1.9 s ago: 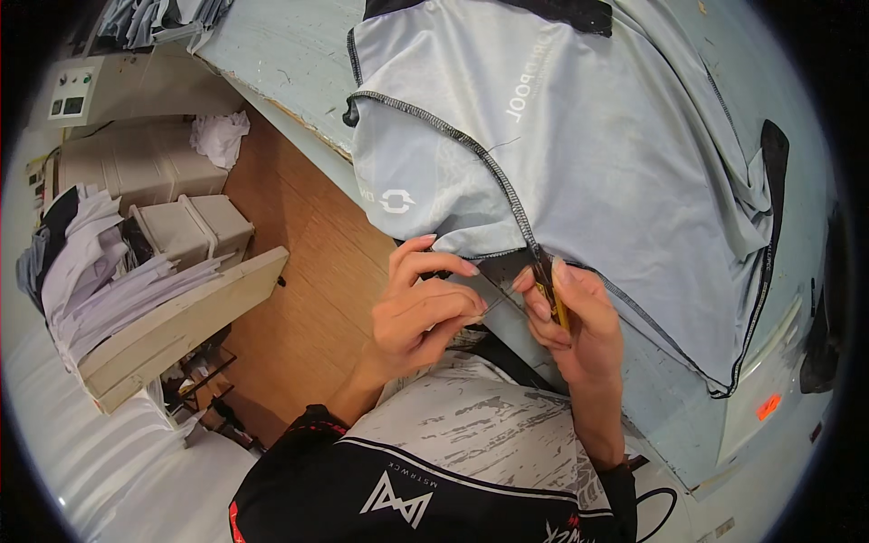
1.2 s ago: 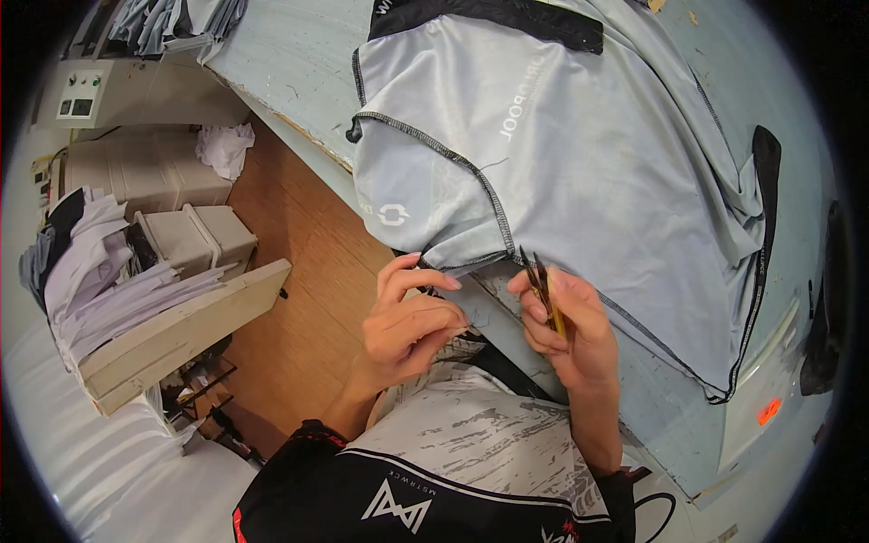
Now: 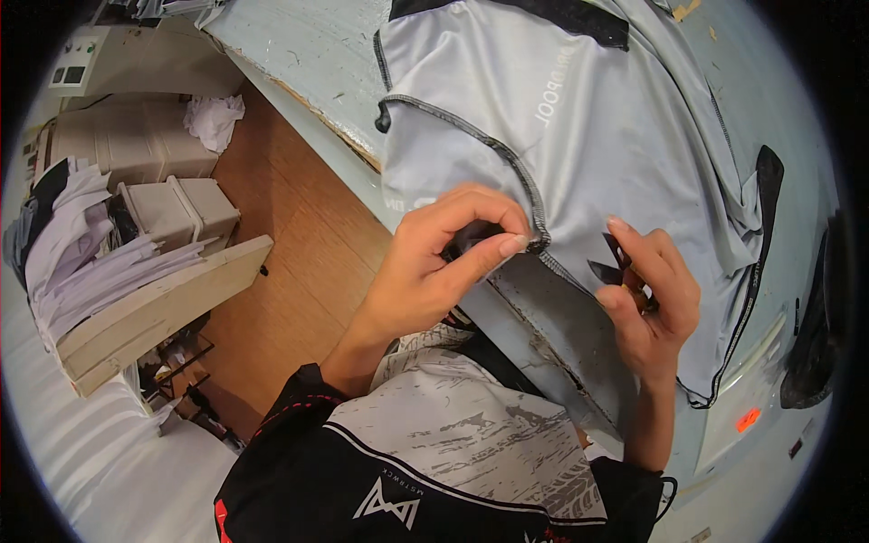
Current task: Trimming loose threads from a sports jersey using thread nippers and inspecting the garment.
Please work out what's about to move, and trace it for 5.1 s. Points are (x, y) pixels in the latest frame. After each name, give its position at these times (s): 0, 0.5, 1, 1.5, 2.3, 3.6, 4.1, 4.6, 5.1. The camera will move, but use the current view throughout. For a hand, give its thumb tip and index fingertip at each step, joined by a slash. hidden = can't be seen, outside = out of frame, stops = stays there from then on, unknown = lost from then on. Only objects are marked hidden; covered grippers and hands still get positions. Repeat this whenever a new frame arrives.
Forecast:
light grey sports jersey with black trim: (584, 163) (578, 153) (582, 160) (578, 163) (570, 166) (570, 163) (561, 154) (559, 147) (555, 139)
yellow and black thread nippers: (629, 278) (597, 260) (627, 273) (598, 278) (610, 260) (595, 256) (587, 247) (512, 189) (485, 172)
left hand: (510, 249)/(511, 237) (527, 241)/(531, 230) (533, 252)/(537, 241) (537, 263)/(542, 251) (498, 199)/(484, 174) (494, 180)/(478, 164) (456, 156)/(445, 154) (442, 155)/(435, 151) (449, 163)/(438, 152)
right hand: (583, 295)/(611, 222) (563, 280)/(583, 210) (587, 286)/(613, 221) (578, 294)/(591, 243) (583, 259)/(592, 213) (570, 258)/(577, 211) (564, 248)/(569, 199) (501, 195)/(498, 146) (493, 178)/(487, 145)

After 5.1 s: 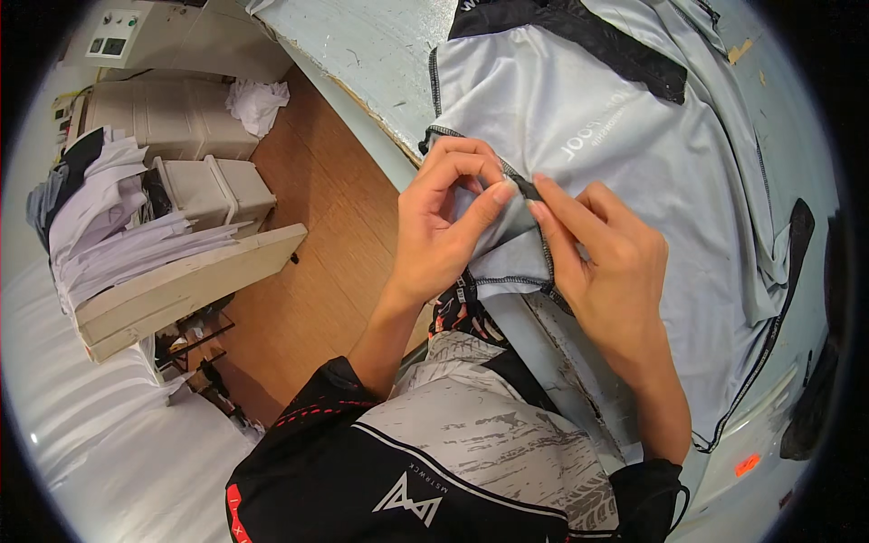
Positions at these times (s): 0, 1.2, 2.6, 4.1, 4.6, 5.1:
light grey sports jersey with black trim: (614, 183) (627, 170) (637, 165) (635, 165) (624, 165) (613, 181)
yellow and black thread nippers: (543, 206) (617, 224) (663, 192) (624, 204) (658, 209) (638, 281)
left hand: (509, 192)/(499, 180) (546, 246)/(543, 213) (557, 182)/(561, 167) (555, 185)/(590, 153) (548, 184)/(578, 152) (372, 192)/(360, 190)
right hand: (549, 213)/(548, 180) (600, 219)/(605, 190) (609, 179)/(613, 182) (603, 203)/(603, 168) (634, 207)/(635, 172) (602, 281)/(624, 234)

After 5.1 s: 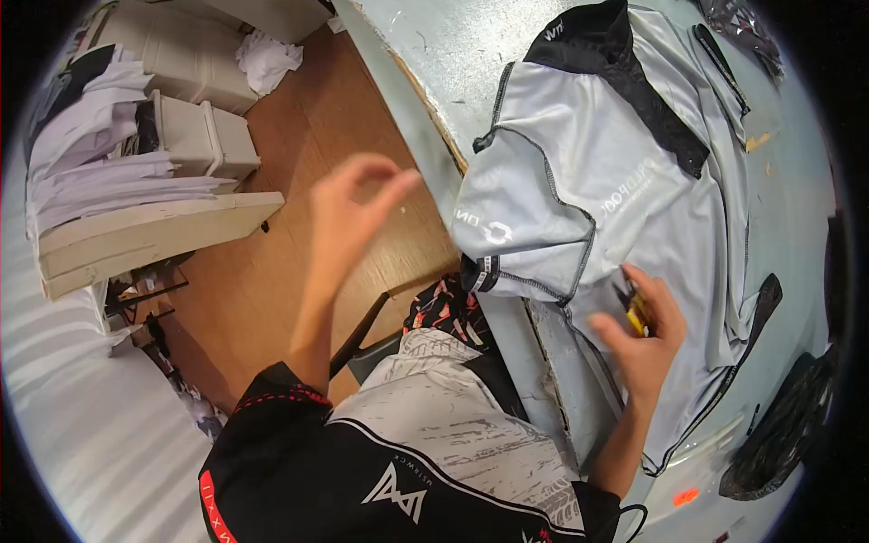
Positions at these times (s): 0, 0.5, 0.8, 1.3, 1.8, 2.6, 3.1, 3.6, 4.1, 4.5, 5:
light grey sports jersey with black trim: (631, 224) (638, 234) (639, 242) (630, 243) (630, 246) (634, 253) (635, 257) (634, 258) (635, 263) stops
yellow and black thread nippers: (635, 311) (603, 345) (600, 348) (578, 340) (583, 335) (619, 336) (619, 351) (616, 347) (617, 349) (622, 352) (625, 342)
left hand: (409, 177)/(395, 172) (491, 307)/(489, 292) (520, 311)/(533, 290) (531, 322)/(541, 304) (539, 316)/(549, 308) (555, 323)/(564, 304) (580, 320)/(598, 300) (582, 316)/(602, 295) (583, 321)/(604, 300) (581, 329)/(602, 309) (577, 320)/(593, 305)
right hand: (605, 305)/(631, 269) (576, 338)/(598, 316) (569, 339)/(599, 298) (551, 328)/(593, 295) (561, 330)/(597, 297) (602, 336)/(630, 306) (597, 349)/(623, 315) (595, 336)/(635, 298) (595, 338)/(636, 301) (598, 337)/(644, 305) (613, 329)/(635, 302)

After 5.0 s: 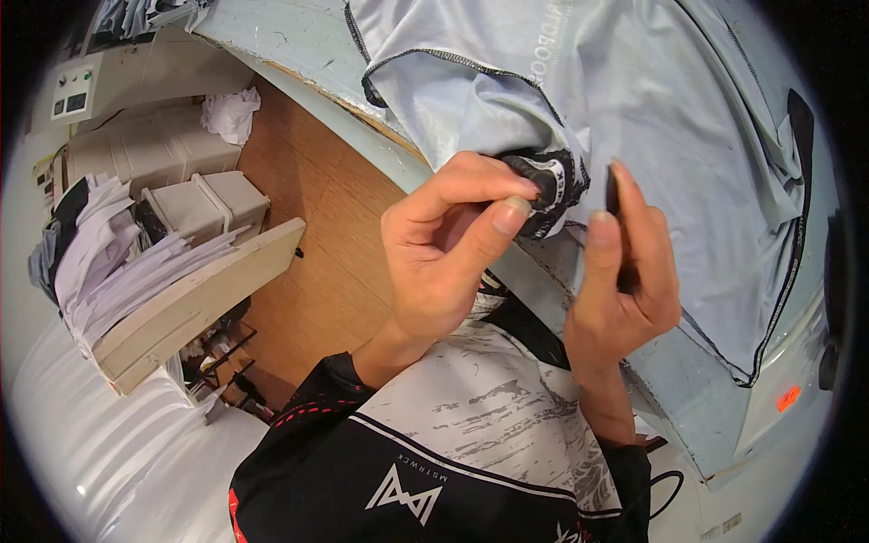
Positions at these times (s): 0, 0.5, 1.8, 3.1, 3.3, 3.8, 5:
light grey sports jersey with black trim: (591, 119) (612, 103) (667, 97) (658, 118) (669, 117) (660, 99) (661, 113)
yellow and black thread nippers: (616, 224) (620, 259) (726, 193) (764, 233) (707, 252) (758, 242) (726, 269)
left hand: (511, 217)/(518, 186) (557, 213)/(567, 182) (628, 67)/(641, 97) (648, 88)/(654, 105) (660, 97)/(663, 110) (637, 87)/(637, 105) (639, 94)/(637, 105)
right hand: (591, 212)/(604, 161) (566, 229)/(611, 196) (698, 168)/(690, 143) (688, 197)/(752, 164) (628, 185)/(685, 144) (721, 191)/(718, 191) (647, 238)/(681, 240)

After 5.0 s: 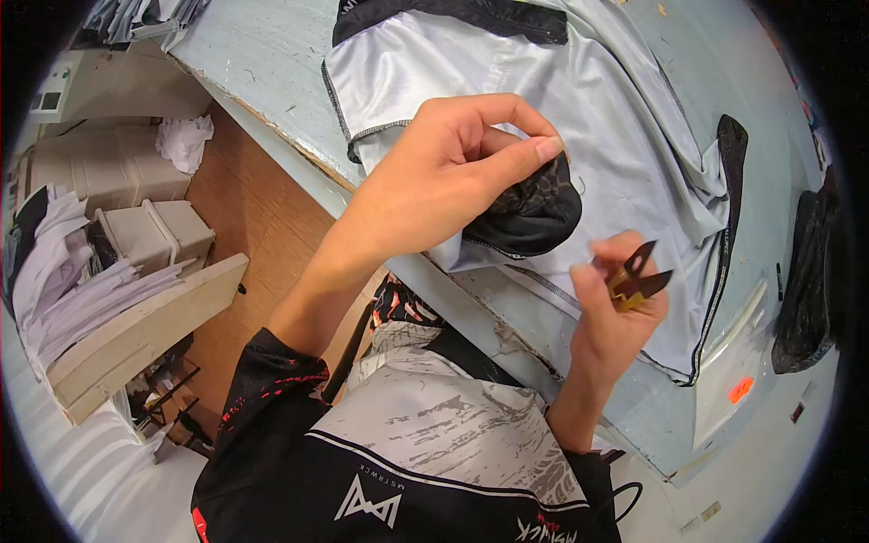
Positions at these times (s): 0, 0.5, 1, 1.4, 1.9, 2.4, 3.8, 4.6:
light grey sports jersey with black trim: (570, 163) (560, 169) (553, 158) (552, 160) (557, 161) (550, 158) stops
yellow and black thread nippers: (633, 282) (615, 246) (632, 225) (668, 242) (640, 239) (619, 243) (600, 257) (602, 261)
left hand: (551, 150)/(551, 158) (544, 160)/(539, 149) (546, 228)/(573, 176) (533, 199)/(553, 159) (537, 203)/(556, 160) (525, 193)/(538, 136) (541, 203)/(555, 152) (539, 203)/(554, 153)
right hand: (560, 265)/(591, 264) (560, 223)/(576, 223) (583, 211)/(589, 207) (636, 224)/(626, 242) (577, 216)/(595, 219) (592, 251)/(608, 216) (567, 233)/(612, 189) (578, 242)/(612, 202)

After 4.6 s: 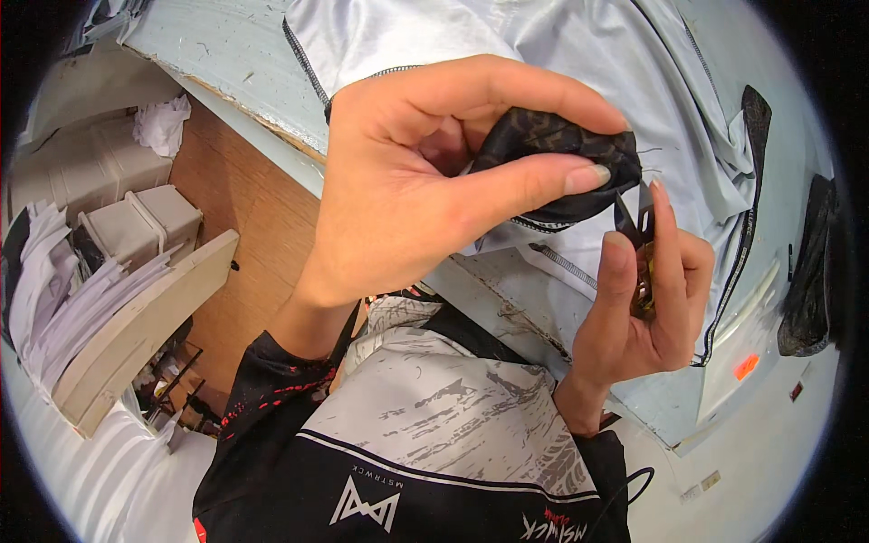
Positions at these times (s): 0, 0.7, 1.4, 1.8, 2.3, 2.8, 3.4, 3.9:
light grey sports jersey with black trim: (584, 129) (584, 131) (596, 138) (598, 140) (599, 142) (597, 143) (615, 125) (606, 107)
yellow and black thread nippers: (639, 255) (649, 244) (650, 222) (657, 246) (656, 241) (673, 262) (667, 225) (593, 281)
left hand: (568, 181)/(591, 114) (580, 184)/(608, 114) (576, 191)/(609, 119) (573, 192)/(608, 122) (574, 196)/(611, 129) (568, 193)/(603, 122) (546, 180)/(570, 92) (312, 198)/(331, 165)
right hand: (610, 228)/(655, 181) (625, 218)/(662, 183) (629, 219)/(657, 172) (627, 221)/(663, 175) (627, 224)/(667, 179) (655, 236)/(682, 195) (611, 208)/(627, 192) (533, 255)/(574, 263)

